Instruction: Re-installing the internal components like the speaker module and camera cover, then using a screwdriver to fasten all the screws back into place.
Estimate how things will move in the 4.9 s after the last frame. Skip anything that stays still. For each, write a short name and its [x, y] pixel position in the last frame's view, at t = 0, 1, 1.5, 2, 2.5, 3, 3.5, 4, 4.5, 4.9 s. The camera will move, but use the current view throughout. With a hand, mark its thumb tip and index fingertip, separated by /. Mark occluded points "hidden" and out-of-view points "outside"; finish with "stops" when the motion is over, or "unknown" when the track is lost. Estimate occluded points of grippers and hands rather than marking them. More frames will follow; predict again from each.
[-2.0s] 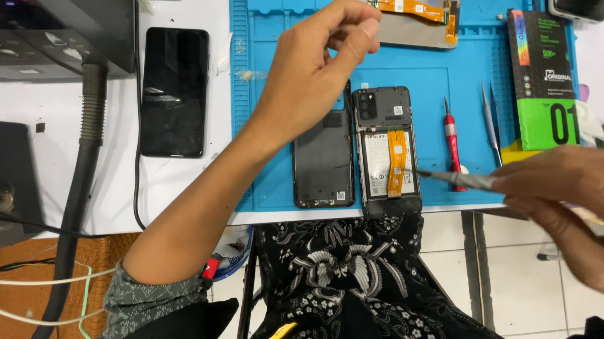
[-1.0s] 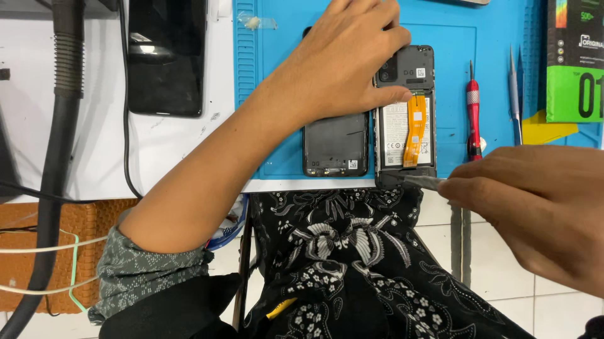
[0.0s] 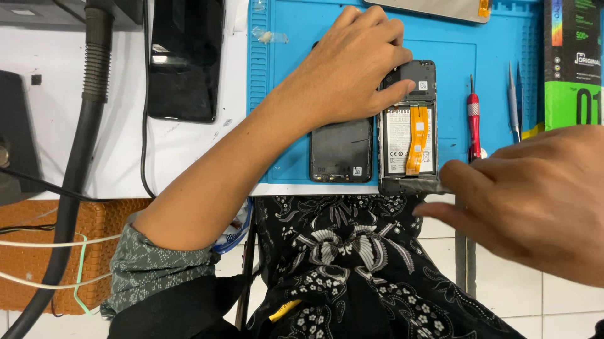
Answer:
silver precision screwdriver: [435, 186] [417, 187] [414, 171] [395, 164] [496, 111] [495, 112] [499, 102] [514, 99] [512, 101] [510, 104]
left hand: [415, 86]/[402, 63] [414, 83]/[402, 63] [422, 49]/[418, 24] [422, 41]/[412, 24] [451, 88]/[461, 90] [458, 96]/[453, 97] [440, 61]/[433, 72] [444, 55]/[440, 63] [452, 67]/[444, 69] [450, 70]/[442, 74]
right hand: [432, 219]/[460, 190] [431, 203]/[437, 188] [422, 188]/[422, 165] [400, 175]/[400, 160] [507, 91]/[494, 137] [511, 87]/[499, 142] [517, 87]/[496, 121] [544, 89]/[515, 102] [542, 91]/[514, 102] [532, 96]/[514, 99]

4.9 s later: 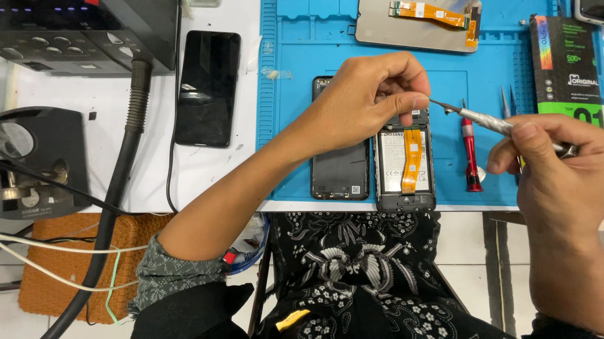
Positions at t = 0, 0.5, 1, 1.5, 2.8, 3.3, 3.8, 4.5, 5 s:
silver precision screwdriver: [500, 126] [494, 116] [538, 137] [495, 221] [489, 224] [468, 220] [546, 130] [541, 110] [526, 116]
left hand: [426, 100]/[419, 103] [426, 89]/[418, 91] [418, 93]/[406, 98] [416, 110]/[396, 117] [415, 111]/[395, 117] [415, 110]/[395, 117] [436, 92]/[425, 99] [428, 77]/[424, 89] [428, 78]/[419, 88]
right hand: [519, 119]/[504, 121] [506, 120]/[496, 109] [564, 153]/[546, 140] [527, 242]/[493, 223] [475, 251]/[530, 245] [483, 244]/[482, 227] [547, 155]/[533, 141] [544, 127]/[536, 120] [538, 133]/[517, 137]

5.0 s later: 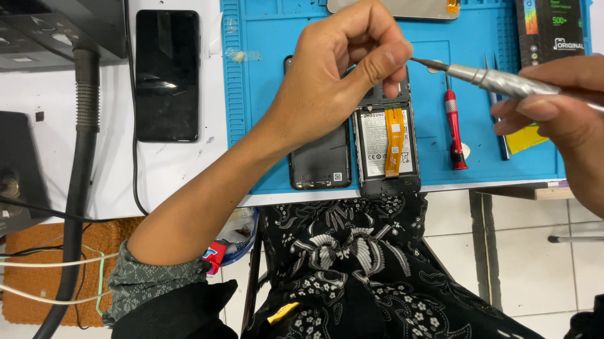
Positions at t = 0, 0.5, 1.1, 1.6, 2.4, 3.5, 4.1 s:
silver precision screwdriver: [512, 85] [478, 204] [446, 198] [442, 203] [446, 205] [496, 131] [503, 98]
left hand: [405, 49]/[396, 61] [383, 64]/[383, 50] [377, 88]/[380, 69] [377, 88]/[380, 70] [376, 89]/[379, 69] [393, 70]/[410, 69] [428, 109]/[428, 104]
right hand: [525, 103]/[503, 108] [510, 221]/[480, 206] [489, 207]/[452, 202] [455, 219]/[465, 210] [439, 226]/[490, 218] [492, 151]/[491, 125] [492, 106]/[499, 90]

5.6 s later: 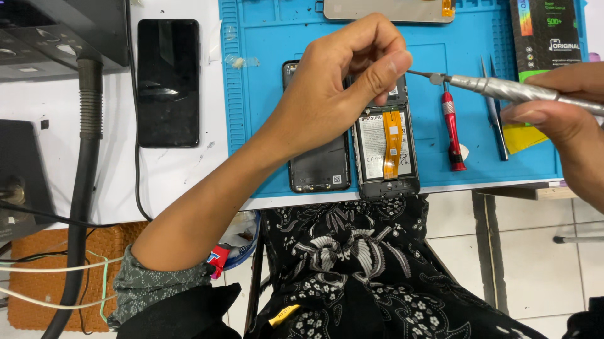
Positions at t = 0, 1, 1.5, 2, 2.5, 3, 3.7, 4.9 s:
silver precision screwdriver: [510, 90] [513, 79] [438, 187] [425, 187] [409, 188] [417, 187] [411, 188] [493, 110]
left hand: [405, 59]/[394, 77] [413, 72]/[414, 35] [381, 102]/[379, 70] [381, 103]/[379, 70] [380, 103]/[378, 71] [381, 100]/[379, 71] [382, 98]/[379, 71] [416, 112]/[413, 116]
right hand: [531, 111]/[511, 118] [530, 95]/[521, 75] [483, 197]/[445, 192] [472, 187]/[431, 189] [426, 214]/[445, 190] [419, 207]/[482, 199] [426, 212]/[454, 197] [480, 127]/[481, 105]

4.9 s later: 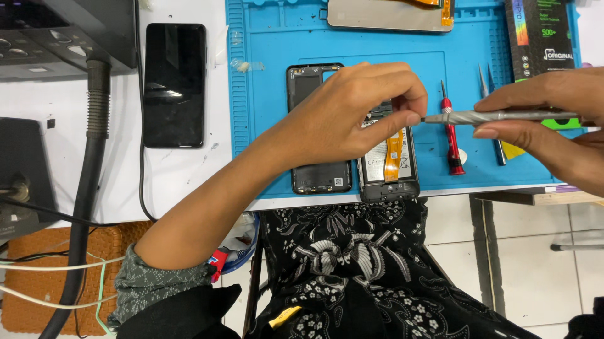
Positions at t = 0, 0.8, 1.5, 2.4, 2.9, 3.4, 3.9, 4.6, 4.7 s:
silver precision screwdriver: [491, 117] [520, 88] [530, 102] [427, 204] [433, 208] [437, 206] [429, 205] [439, 206] [509, 167]
left hand: [418, 116]/[414, 120] [411, 72]/[406, 85] [394, 54]/[399, 54] [388, 89]/[378, 95] [388, 89]/[377, 96] [388, 89]/[378, 94] [387, 89]/[377, 93] [388, 88]/[376, 96] [388, 84]/[374, 95]
right hand: [478, 132]/[478, 111] [529, 111]/[528, 98] [544, 131]/[542, 118] [460, 214]/[437, 208] [441, 226]/[461, 217] [440, 235]/[437, 195] [426, 232]/[469, 219] [442, 229]/[443, 203] [512, 194]/[502, 169]

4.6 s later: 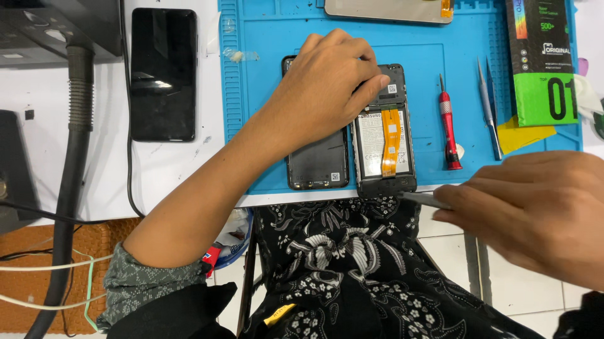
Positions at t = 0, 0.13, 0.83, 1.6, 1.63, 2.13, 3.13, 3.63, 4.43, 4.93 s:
silver precision screwdriver: [437, 202] [505, 161] [469, 89] stops
black phone back cover: [317, 142] [317, 142] [317, 142] [317, 142] [317, 142] [317, 142] [317, 142] [317, 142] [317, 142] [323, 117]
left hand: [387, 80]/[374, 89] [387, 75]/[372, 87] [379, 33]/[385, 17] [332, 112]/[329, 96] [345, 137]/[341, 119] [380, 189]/[375, 175] [343, 172]/[338, 164] [326, 139]/[326, 155] [288, 122]/[273, 137] [292, 119]/[284, 116]
right hand: [441, 225]/[441, 198] [508, 189]/[498, 164] [469, 101]/[478, 97] [433, 182]/[435, 162] [433, 187]/[434, 165] [441, 190]/[434, 131] [394, 152]/[380, 124] [398, 150]/[381, 122] [397, 149]/[379, 118] [399, 156]/[398, 126]

